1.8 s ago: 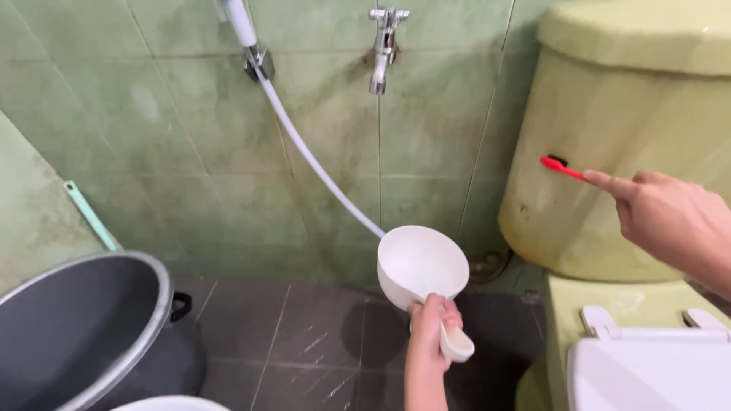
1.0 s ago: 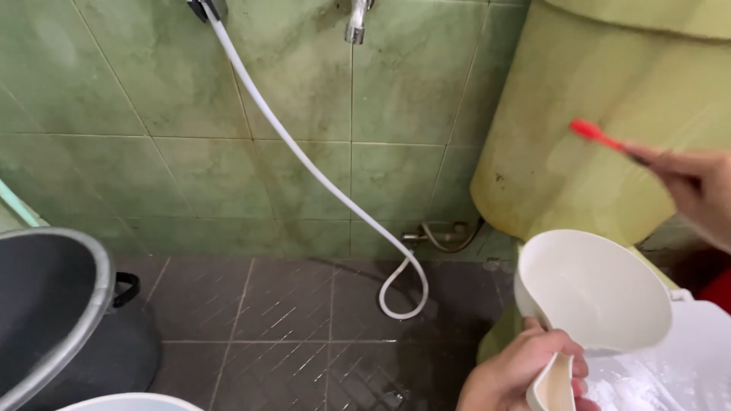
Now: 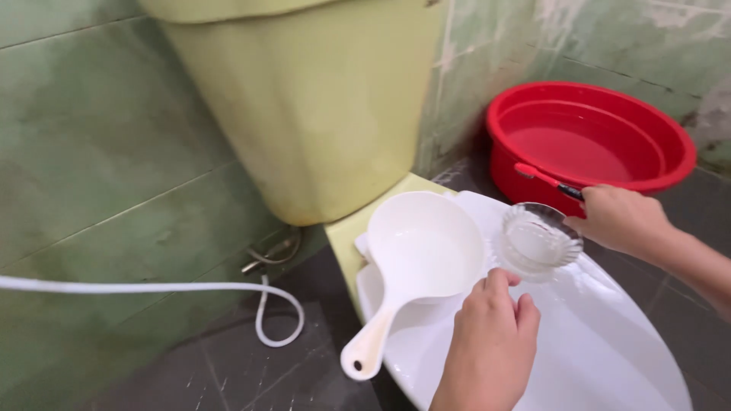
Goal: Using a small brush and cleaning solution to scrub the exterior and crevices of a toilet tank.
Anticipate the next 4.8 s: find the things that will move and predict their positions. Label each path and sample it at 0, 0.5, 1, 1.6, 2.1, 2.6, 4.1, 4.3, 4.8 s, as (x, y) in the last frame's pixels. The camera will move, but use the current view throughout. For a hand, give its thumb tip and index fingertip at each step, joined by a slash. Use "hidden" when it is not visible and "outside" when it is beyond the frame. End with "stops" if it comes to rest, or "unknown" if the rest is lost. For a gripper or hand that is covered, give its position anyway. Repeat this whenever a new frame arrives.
red and black toothbrush: (561, 187) (590, 162) (309, 147) (220, 140) (278, 118) (315, 163) (410, 207) (409, 196) (328, 139)
small fluted glass bowl: (539, 240) (563, 224) (289, 251) (207, 202) (207, 277) (184, 294) (345, 294) (335, 308) (330, 322)
left hand: (530, 297)/(515, 284) (566, 292)/(541, 267) (284, 244)/(304, 223) (204, 185)/(198, 185) (230, 252)/(220, 239) (233, 265)/(225, 242) (362, 253)/(380, 248) (371, 268)/(378, 251) (282, 244)/(280, 234)
right hand: (565, 221)/(593, 218) (572, 209)/(597, 220) (327, 210)/(354, 207) (236, 162)/(230, 166) (308, 117)/(270, 99) (344, 151)/(304, 138) (423, 227)/(412, 203) (426, 206)/(411, 191) (356, 167)/(364, 167)

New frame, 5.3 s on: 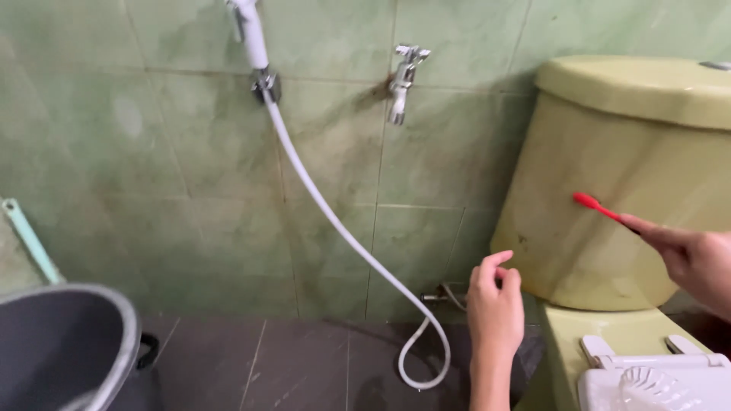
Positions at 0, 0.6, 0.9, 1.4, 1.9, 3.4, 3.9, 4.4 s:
red and black toothbrush: (621, 220) (570, 216) (548, 209) (544, 212) (535, 191) (543, 255) (546, 265) (548, 273)
left hand: (511, 271)/(506, 255) (534, 272)/(529, 258) (537, 272)/(531, 257) (522, 265)/(514, 251) (520, 267)/(513, 252) (515, 276)/(509, 262) (508, 282)/(503, 271) (508, 294)/(502, 282)
right hand: (637, 259)/(594, 241) (618, 217)/(570, 177) (593, 202)/(554, 171) (569, 220)/(534, 204) (549, 208)/(537, 196) (574, 261)/(552, 233) (591, 280)/(546, 258) (598, 282)/(550, 272)

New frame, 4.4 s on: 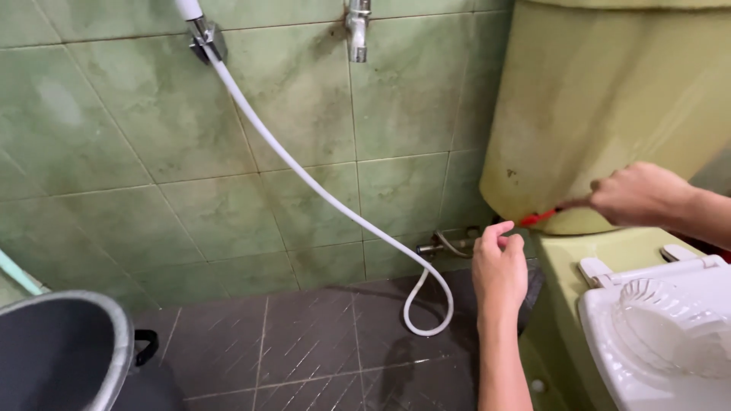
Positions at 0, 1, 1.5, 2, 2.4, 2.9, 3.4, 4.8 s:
red and black toothbrush: (556, 210) (587, 224) (562, 225) (569, 236) (582, 242) (576, 234) (590, 241) (594, 207)
left hand: (515, 239)/(508, 227) (532, 243)/(525, 233) (528, 250)/(520, 241) (529, 252)/(521, 242) (528, 266)/(519, 256) (538, 276)/(526, 263) (537, 275)/(525, 262) (537, 268)/(526, 256)
right hand: (610, 212)/(558, 209) (629, 216)/(600, 214) (608, 219)/(566, 216) (613, 235)/(585, 227) (611, 241)/(618, 235) (603, 240)/(616, 236) (617, 240)/(635, 234) (642, 215)/(616, 198)

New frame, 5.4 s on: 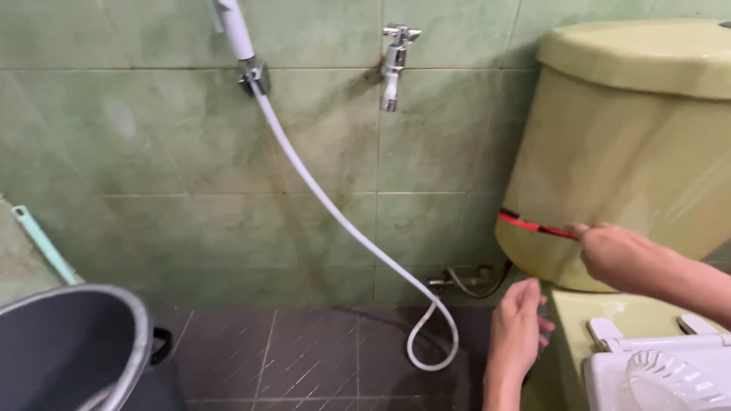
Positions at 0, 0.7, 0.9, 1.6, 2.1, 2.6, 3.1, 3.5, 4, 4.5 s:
red and black toothbrush: (541, 229) (471, 243) (518, 252) (523, 258) (510, 277) (520, 284) (521, 288) (486, 269) (496, 207) (564, 184)
left hand: (530, 282)/(536, 282) (472, 264)/(482, 258) (513, 290)/(504, 276) (539, 291)/(509, 268) (528, 321)/(504, 288) (532, 318)/(510, 284) (522, 292)/(514, 290) (489, 280)/(487, 283) (471, 253)/(477, 247) (493, 267)/(490, 260)
right hand: (586, 249)/(576, 233) (486, 269)/(492, 277) (520, 274)/(519, 284) (513, 275)/(509, 291) (498, 298)/(494, 312) (502, 294)/(490, 307) (509, 294)/(492, 294) (481, 287)/(481, 304) (504, 219)/(499, 202) (579, 213)/(541, 184)

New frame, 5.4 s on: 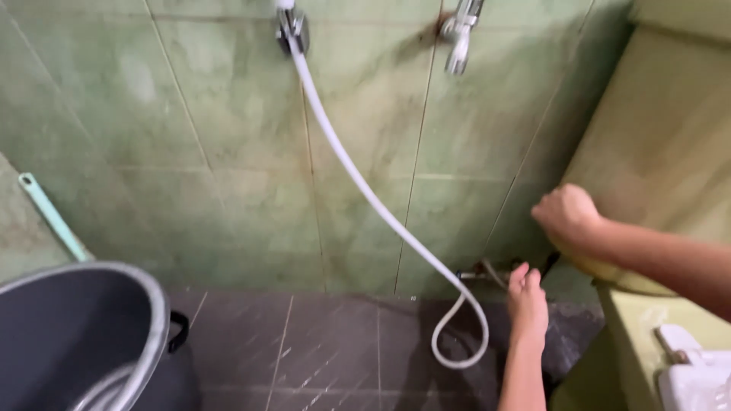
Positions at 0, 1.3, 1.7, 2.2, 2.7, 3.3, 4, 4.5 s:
red and black toothbrush: hidden (684, 156) (704, 233) outside outside outside (711, 343) (629, 334)
left hand: (535, 270)/(530, 263) (552, 247)/(545, 234) (548, 246)/(540, 234) (567, 259)/(560, 243) (675, 255)/(659, 237) outside/(728, 249) (670, 324)/(644, 308) (634, 352)/(613, 339)
right hand: (556, 218)/(559, 220) (727, 172)/(695, 138) outside outside outside outside outside/(724, 339) (658, 334)/(652, 337)

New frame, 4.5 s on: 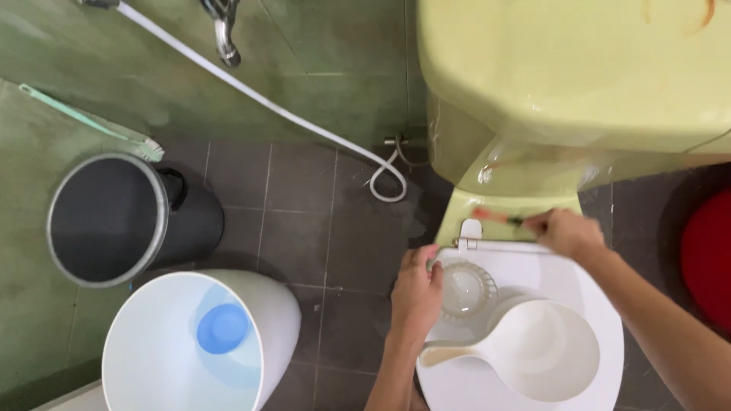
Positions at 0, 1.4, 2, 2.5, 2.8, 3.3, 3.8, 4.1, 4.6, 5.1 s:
red and black toothbrush: (512, 220) (532, 248) (550, 271) (604, 244) (606, 254) (585, 241) (608, 255) (622, 246) (543, 231) (537, 224)
white plastic water dipper: (535, 349) (535, 349) (529, 345) (553, 330) (535, 288) (550, 268) (525, 236) (542, 249) (440, 234) (383, 244)
left hand: (439, 263)/(435, 247) (425, 286)/(421, 273) (486, 355)/(470, 339) (539, 388)/(531, 380) (530, 337)/(501, 334) (546, 318)/(512, 309) (539, 296)/(501, 287) (515, 288)/(496, 283) (422, 278)/(415, 274) (372, 288)/(370, 285)
right hand: (534, 224)/(535, 224) (548, 262)/(557, 263) (559, 312)/(574, 312) (631, 255)/(632, 267) (629, 272)/(624, 261) (601, 256)/(597, 246) (626, 273)/(621, 258) (626, 264)/(619, 256) (567, 247)/(559, 243) (550, 231)/(546, 229)

